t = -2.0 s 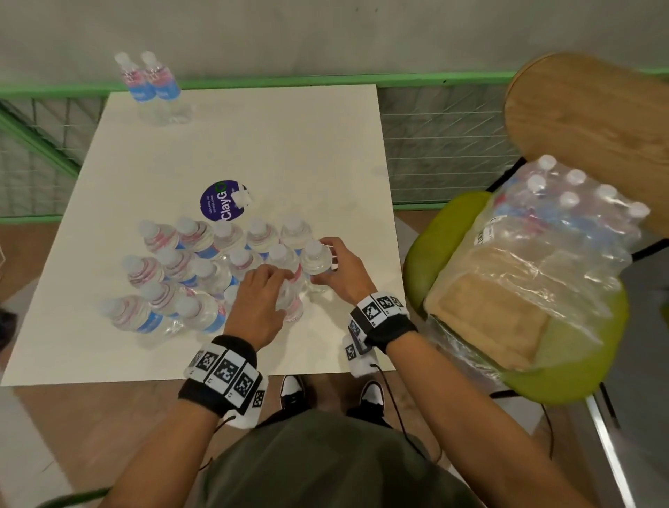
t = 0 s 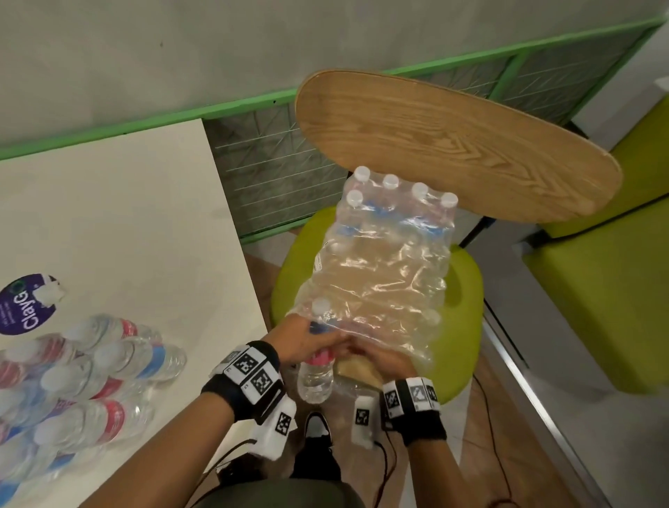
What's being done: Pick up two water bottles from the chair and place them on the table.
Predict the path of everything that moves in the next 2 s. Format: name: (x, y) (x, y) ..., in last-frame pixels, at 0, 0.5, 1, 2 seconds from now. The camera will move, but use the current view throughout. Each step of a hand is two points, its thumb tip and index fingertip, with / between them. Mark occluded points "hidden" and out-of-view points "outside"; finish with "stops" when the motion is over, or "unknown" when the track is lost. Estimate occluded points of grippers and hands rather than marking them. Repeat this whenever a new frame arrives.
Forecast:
small clear water bottle: (317, 361) (278, 367) (278, 362) (101, 440)
small clear water bottle: (351, 215) (364, 244) (376, 272) (192, 312)
left hand: (344, 334)/(337, 339) (312, 355)/(304, 312) (314, 352)/(308, 319) (164, 428)/(166, 382)

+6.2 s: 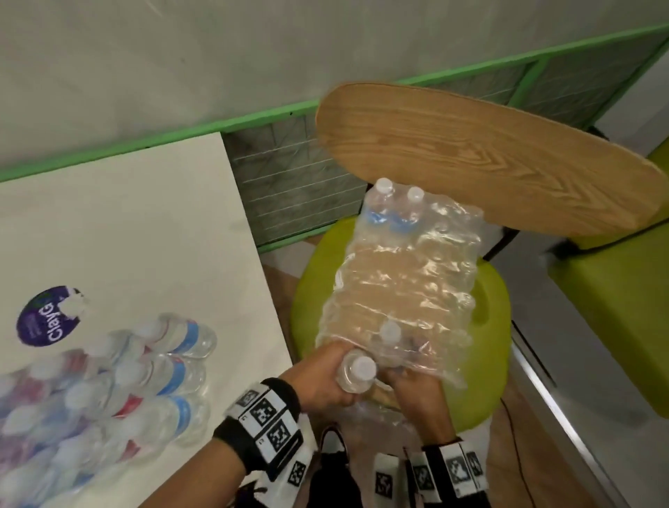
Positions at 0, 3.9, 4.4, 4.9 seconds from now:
small clear water bottle: (410, 212) (327, 354) (329, 344) (335, 345)
small clear water bottle: (379, 205) (379, 205) (377, 256) (375, 298)
left hand: (360, 399)/(369, 367) (355, 341)/(348, 284) (359, 334)/(351, 279) (366, 337)/(361, 282)

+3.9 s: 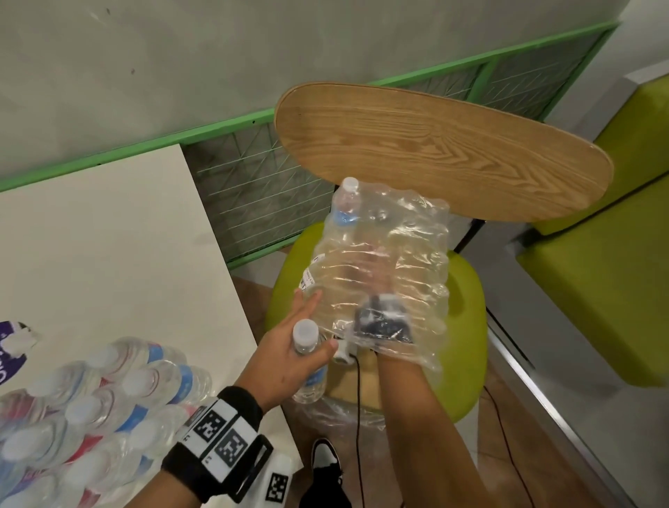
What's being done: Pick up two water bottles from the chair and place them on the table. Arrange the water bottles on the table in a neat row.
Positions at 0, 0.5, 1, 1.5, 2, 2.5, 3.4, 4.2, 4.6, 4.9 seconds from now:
small clear water bottle: (308, 361) (309, 350) (316, 350) (271, 394) outside outside outside outside hidden hidden
small clear water bottle: (346, 205) (350, 256) (354, 299) (335, 427) outside outside outside outside hidden hidden
left hand: (336, 344)/(324, 286) (339, 337)/(327, 280) (347, 339)/(338, 283) (304, 391)/(288, 326) outside outside outside outside outside outside

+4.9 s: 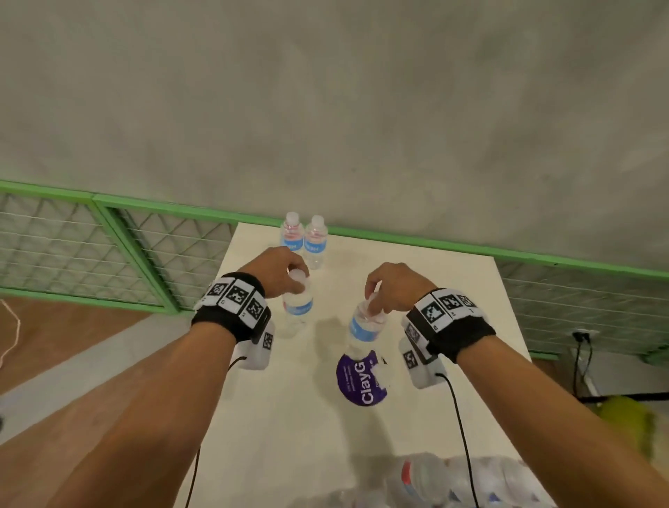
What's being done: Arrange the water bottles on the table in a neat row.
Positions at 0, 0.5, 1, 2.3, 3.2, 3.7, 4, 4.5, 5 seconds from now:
small clear water bottle: (298, 301) (291, 263) (289, 258) stops
small clear water bottle: (366, 325) (350, 259) (346, 254) (337, 243) stops
small clear water bottle: outside outside outside outside outside outside outside (318, 454) (293, 307)
small clear water bottle: outside outside outside outside outside outside outside (365, 452) (340, 316)
left hand: (303, 287)/(306, 276) (292, 251)/(298, 241) (293, 243)/(294, 234) (290, 240)/(291, 231) (290, 243)/(291, 226) (348, 421)/(353, 414) outside (326, 443)/(335, 428) (298, 297)/(293, 287)
right hand: (372, 311)/(370, 300) (353, 247)/(349, 238) (348, 239)/(347, 232) (339, 229)/(337, 218) (338, 230)/(339, 212) (375, 417)/(358, 395) outside/(353, 495) (365, 442)/(356, 429) (342, 305)/(341, 297)

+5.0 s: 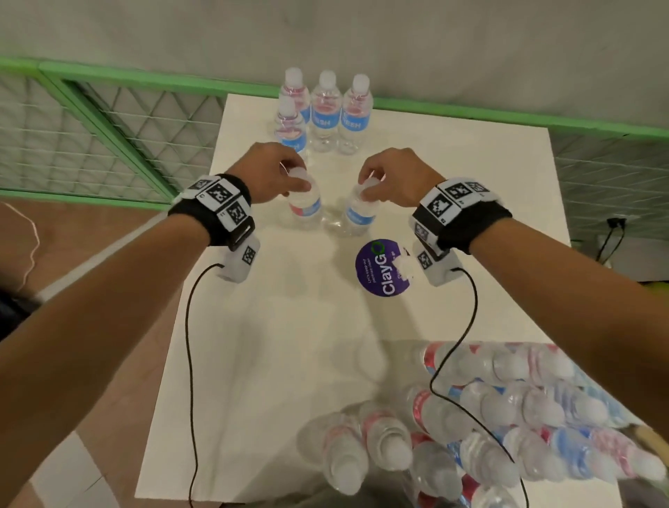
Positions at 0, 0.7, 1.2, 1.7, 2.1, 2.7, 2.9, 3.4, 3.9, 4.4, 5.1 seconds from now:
small clear water bottle: (304, 199) (307, 181) (315, 154) (325, 146) (325, 136) stops
small clear water bottle: (361, 207) (366, 181) (379, 158) (389, 143) (388, 129) (384, 123) stops
small clear water bottle: (385, 437) (385, 437) (385, 437) (385, 437) (385, 437) (385, 437) (385, 437) (385, 437) (385, 437) (385, 443) (358, 262)
small clear water bottle: (447, 359) (447, 359) (447, 359) (447, 359) (447, 359) (447, 359) (447, 359) (447, 359) (447, 359) (447, 367) (402, 255)
left hand: (309, 186)/(303, 173) (315, 165)/(316, 147) (324, 134)/(327, 118) (335, 118)/(337, 109) (339, 109)/(339, 97) (332, 108)/(332, 94) (333, 108)/(332, 95) (333, 113)/(335, 92) (309, 126)/(306, 108) (395, 469)/(416, 445) (368, 252)/(376, 239)
right hand: (364, 194)/(363, 184) (365, 169)/(365, 152) (381, 142)/(380, 124) (392, 122)/(392, 105) (391, 105)/(393, 89) (388, 98)/(388, 81) (387, 99)/(388, 83) (388, 101)/(387, 78) (405, 162)/(398, 139) (473, 399)/(450, 371) (411, 237)/(410, 233)

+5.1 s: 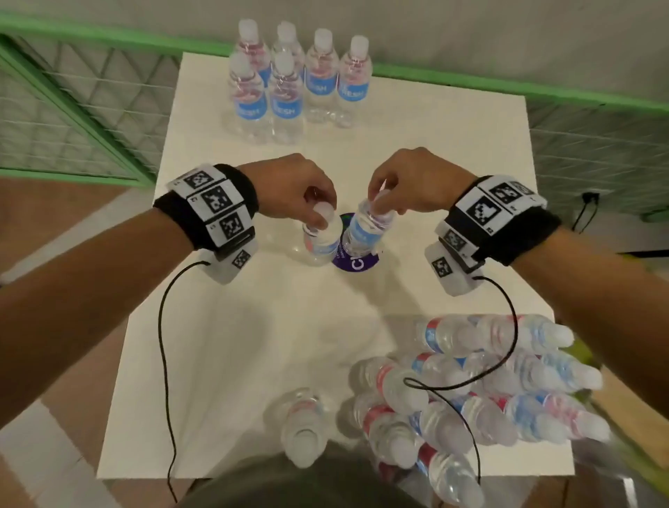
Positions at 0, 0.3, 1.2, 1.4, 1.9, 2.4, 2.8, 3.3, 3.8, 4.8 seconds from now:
small clear water bottle: (322, 235) (309, 166) (320, 104) (320, 103) (319, 103) (322, 105) (319, 96) stops
small clear water bottle: (367, 227) (359, 161) (388, 99) (387, 95) stops
small clear water bottle: (303, 427) (303, 427) (303, 427) (303, 427) (303, 427) (303, 427) (303, 427) (306, 420) (333, 212) (331, 143)
small clear water bottle: (394, 383) (394, 383) (394, 383) (394, 383) (394, 383) (394, 383) (394, 383) (397, 373) (387, 205) (403, 158)
left hand: (327, 223)/(336, 209) (312, 149)/(324, 136) (325, 75)/(332, 62) (324, 74)/(332, 58) (325, 77)/(331, 59) (326, 97)/(343, 58) (338, 340)/(346, 331) (309, 445)/(317, 442) (339, 196)/(349, 184) (354, 112)/(354, 97)
right hand: (372, 207)/(372, 203) (358, 139)/(361, 136) (399, 73)/(396, 54) (400, 66)/(395, 48) (399, 65)/(394, 45) (401, 80)/(397, 38) (403, 320)/(379, 298) (404, 386)/(391, 374) (401, 185)/(399, 183) (416, 141)/(418, 125)

